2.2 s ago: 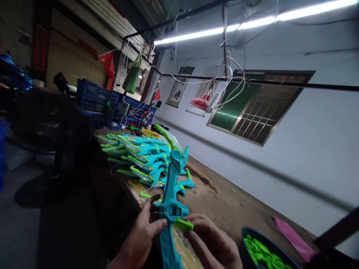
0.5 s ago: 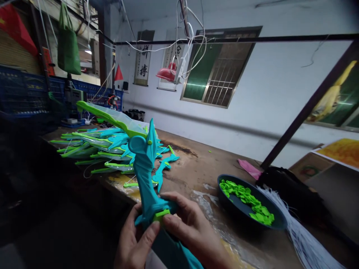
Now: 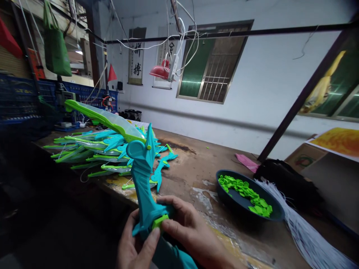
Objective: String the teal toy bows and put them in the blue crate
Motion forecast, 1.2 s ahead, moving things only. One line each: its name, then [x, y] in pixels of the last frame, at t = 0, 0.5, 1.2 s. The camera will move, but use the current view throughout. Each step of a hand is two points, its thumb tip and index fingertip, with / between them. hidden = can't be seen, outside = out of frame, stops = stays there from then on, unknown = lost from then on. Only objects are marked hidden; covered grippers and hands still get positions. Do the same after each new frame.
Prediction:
right hand: [163, 224]/[156, 204] [159, 224]/[157, 207] [168, 224]/[163, 222]

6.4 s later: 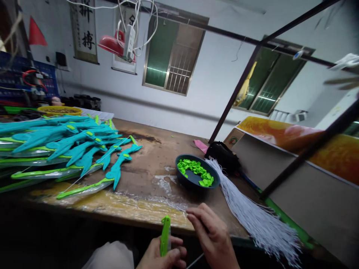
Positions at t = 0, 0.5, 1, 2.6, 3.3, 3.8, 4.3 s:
teal and green toy bow: [165, 243] [167, 241] [169, 244] [174, 260] outside outside outside
white bowstring: [195, 262] [175, 227] [174, 226] hidden hidden outside outside
left hand: [178, 249]/[179, 242] [188, 244]/[182, 251] [188, 249]/[184, 253] outside/[187, 249] outside outside outside
right hand: [192, 213]/[186, 214] [184, 236]/[176, 234] [184, 235]/[176, 230] [178, 228]/[179, 239] unknown

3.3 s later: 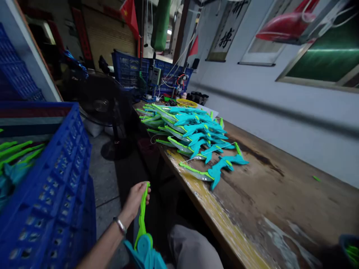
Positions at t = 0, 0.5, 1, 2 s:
teal and green toy bow: [147, 256] [161, 230] [172, 248] [175, 224]
white bowstring: hidden [176, 194] [160, 207] [164, 206]
left hand: [149, 182]/[150, 184] [165, 190]/[169, 193] [146, 199]/[153, 206] [151, 196]/[156, 205]

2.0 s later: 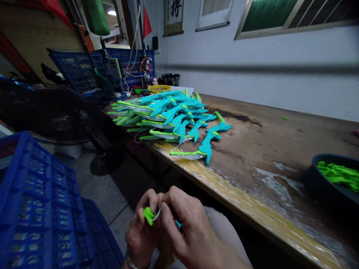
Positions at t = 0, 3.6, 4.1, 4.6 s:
teal and green toy bow: [176, 226] hidden hidden [145, 209]

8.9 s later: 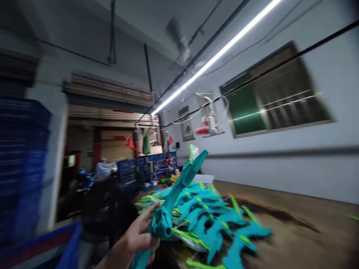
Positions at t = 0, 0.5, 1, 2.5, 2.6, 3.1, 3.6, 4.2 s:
teal and green toy bow: [162, 223] [233, 250] hidden outside outside outside outside outside
left hand: [154, 233]/[157, 205] [228, 257]/[222, 250] unknown

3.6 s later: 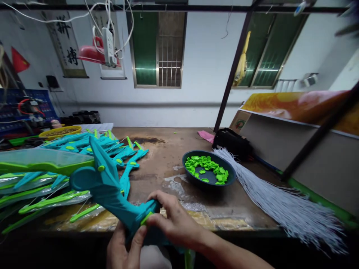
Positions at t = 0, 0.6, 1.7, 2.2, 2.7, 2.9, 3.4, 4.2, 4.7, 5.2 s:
teal and green toy bow: [140, 217] [149, 210] hidden [86, 193] [82, 225] [107, 233] [115, 255] [129, 265] outside outside
small green plastic clip: [147, 218] [152, 210] hidden hidden hidden hidden hidden hidden hidden hidden
small green plastic clip: hidden hidden hidden hidden hidden [141, 205] [120, 249] [135, 263] outside hidden
left hand: [147, 220]/[141, 213] [154, 211]/[156, 205] unknown
right hand: [151, 220]/[148, 212] [154, 204]/[159, 204] [210, 174]/[212, 170] unknown

